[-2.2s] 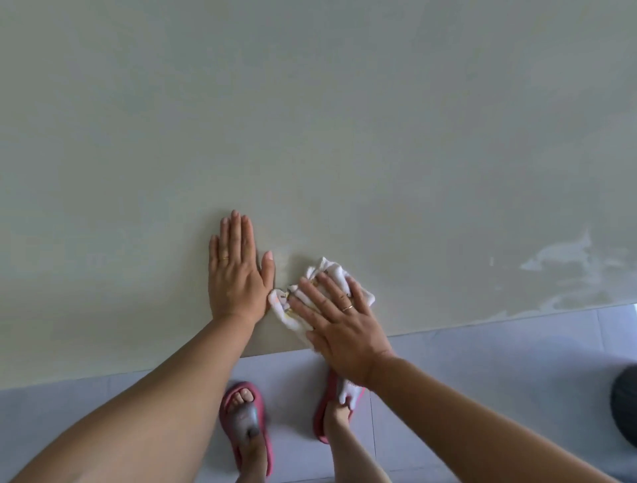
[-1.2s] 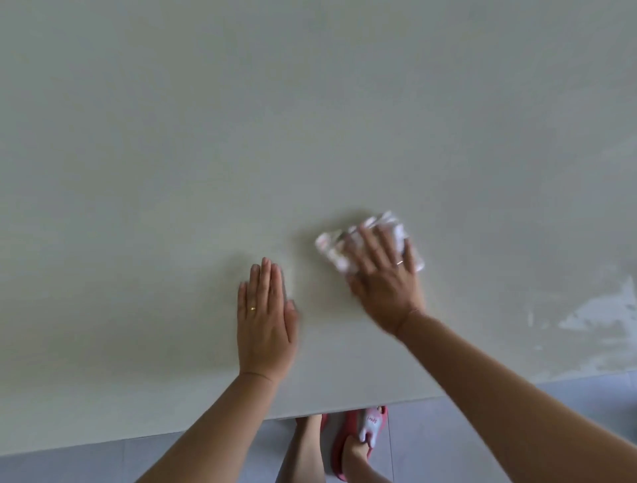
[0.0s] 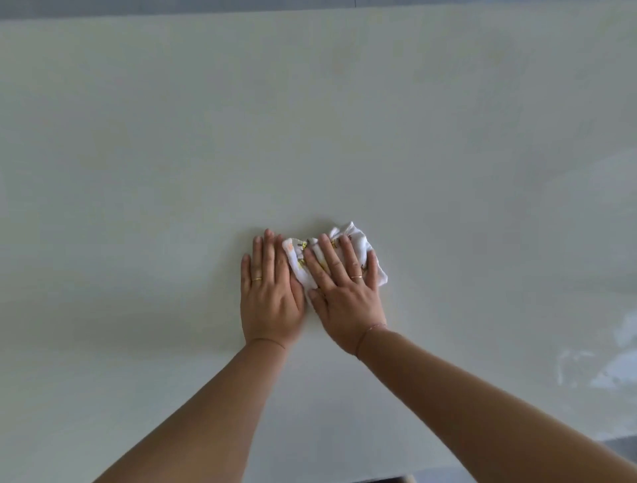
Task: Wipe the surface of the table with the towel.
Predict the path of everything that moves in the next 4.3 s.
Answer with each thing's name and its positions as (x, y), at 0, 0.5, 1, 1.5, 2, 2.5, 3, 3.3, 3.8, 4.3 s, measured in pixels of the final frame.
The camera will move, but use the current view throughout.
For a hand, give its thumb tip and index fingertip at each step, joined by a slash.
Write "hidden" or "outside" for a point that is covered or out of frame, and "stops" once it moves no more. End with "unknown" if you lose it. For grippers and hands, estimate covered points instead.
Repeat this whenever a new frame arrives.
white patterned towel: (334, 258) (324, 219) (328, 169) (332, 124) (357, 74) (356, 49) (341, 27) (280, 31) (323, 52) (368, 72)
left hand: (289, 273)/(277, 243) (280, 246)/(265, 217) (275, 176)/(259, 153) (277, 179)/(259, 154) (282, 167)/(257, 142) (295, 126)/(263, 102) (296, 129)/(263, 105) (295, 129)/(264, 105) (295, 130)/(262, 105) (300, 127)/(263, 104)
right hand: (312, 287)/(307, 250) (305, 249)/(293, 216) (318, 196)/(306, 166) (319, 143)/(312, 112) (335, 89)/(338, 56) (336, 56)/(342, 25) (313, 32)/(323, 0) (269, 52)/(258, 15) (307, 75)/(300, 39) (348, 94)/(346, 61)

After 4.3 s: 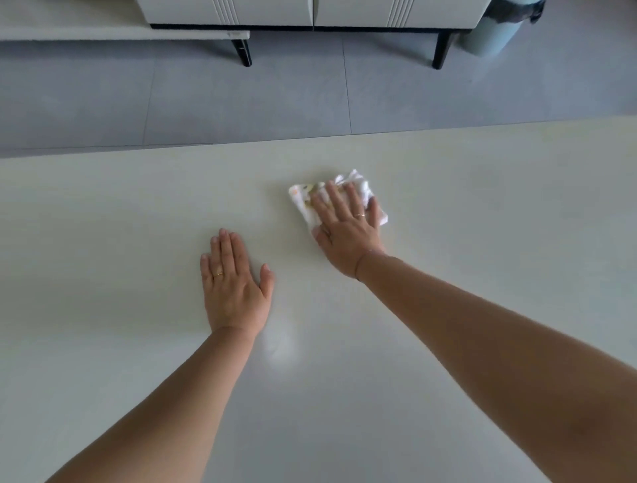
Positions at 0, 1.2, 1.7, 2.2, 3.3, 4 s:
white patterned towel: (338, 202) (480, 305) (491, 356) (471, 411) outside outside
left hand: (265, 265)/(231, 237) (332, 320)/(302, 285) (377, 439)/(348, 387) (370, 444)/(344, 392) (380, 482)/(355, 435) outside/(348, 450)
right hand: (318, 224)/(317, 191) (457, 312)/(463, 278) (462, 357)/(478, 321) (432, 423)/(447, 381) outside/(454, 457) outside

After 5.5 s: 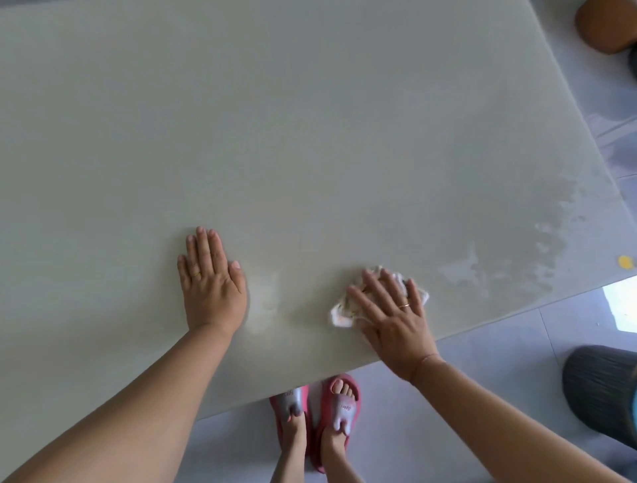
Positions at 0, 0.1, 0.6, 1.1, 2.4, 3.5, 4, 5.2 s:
white patterned towel: (379, 298) (420, 277) (401, 244) (406, 204) (370, 106) (289, 74) (274, 57) outside
left hand: (231, 264)/(208, 236) (230, 263)/(209, 238) (230, 264)/(209, 238) (248, 234)/(222, 209) (284, 180)/(260, 157) (262, 92)/(242, 77) (258, 96)/(242, 82) (265, 53)/(238, 35)
right hand: (359, 314)/(353, 283) (397, 275)/(407, 247) (378, 246)/(388, 219) (386, 203)/(394, 178) (350, 118)/(349, 95) (273, 85)/(270, 56) (257, 72)/(249, 49) outside

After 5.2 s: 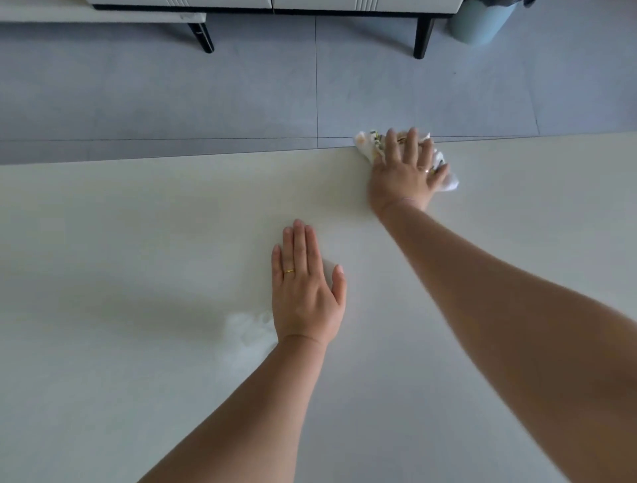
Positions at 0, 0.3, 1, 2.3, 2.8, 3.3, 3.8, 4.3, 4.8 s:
white patterned towel: (404, 160) (326, 178) (534, 212) (552, 175) (514, 263) (512, 323) (522, 379) (525, 436) (547, 480)
left hand: (333, 265)/(303, 229) (333, 264)/(303, 230) (332, 266)/(302, 229) (437, 322)/(404, 282) (439, 322)/(403, 282) (429, 324)/(408, 284) (469, 433)/(444, 380) (467, 431)/(445, 381) (463, 428)/(447, 381)
right hand: (384, 158)/(393, 128) (310, 192)/(301, 162) (512, 213)/(517, 184) (520, 176)/(530, 148) (483, 269)/(493, 233) (481, 330)/(487, 292) (491, 390)/(495, 348) (494, 453)/(488, 405) outside/(518, 455)

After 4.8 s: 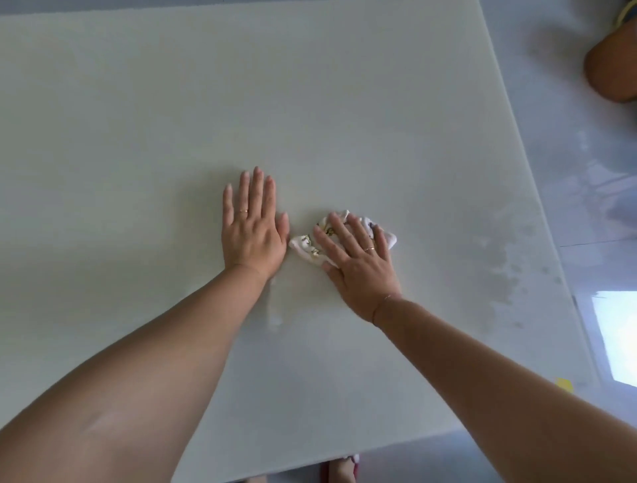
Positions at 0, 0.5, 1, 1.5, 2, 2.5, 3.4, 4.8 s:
white patterned towel: (341, 240) (354, 284) (355, 306) (345, 344) (392, 369) (391, 401) (393, 422) (452, 376)
left hand: (280, 213)/(266, 178) (273, 300)/(251, 267) (260, 300)/(250, 269) (245, 332)/(232, 295) (222, 339)/(209, 304) (248, 381)/(233, 342) (325, 357)/(390, 383) (356, 342)/(334, 303)
right hand: (327, 259)/(320, 225) (340, 302)/(333, 270) (339, 321)/(337, 288) (331, 367)/(326, 331) (372, 390)/(369, 349) (377, 426)/(367, 384) (424, 453)/(386, 406) (418, 363)/(443, 330)

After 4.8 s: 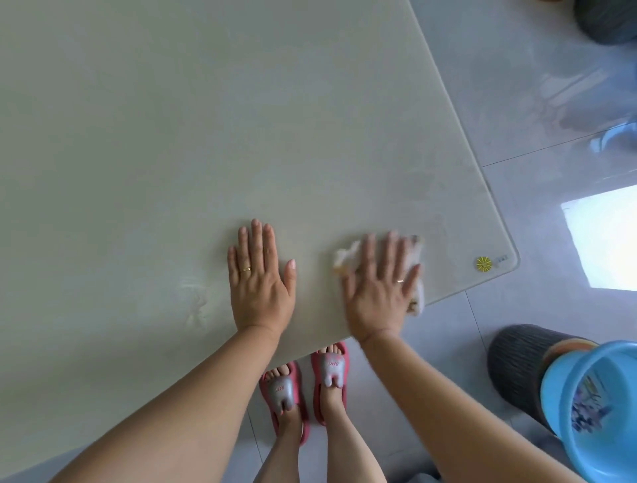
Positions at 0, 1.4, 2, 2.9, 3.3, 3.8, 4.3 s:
white patterned towel: (380, 273) (333, 184) (324, 126) (304, 95) (296, 75) (293, 43) (276, 8)
left hand: (287, 260)/(262, 230) (248, 144)/(220, 118) (247, 146)/(221, 122) (245, 146)/(220, 123) (232, 71)/(205, 47) (231, 53)/(203, 25) (231, 47)/(204, 27)
right hand: (347, 268)/(370, 235) (305, 185)/(317, 151) (301, 148)/(291, 119) (281, 120)/(271, 87) (265, 97)/(259, 68) (269, 69)/(258, 36) (251, 32)/outside

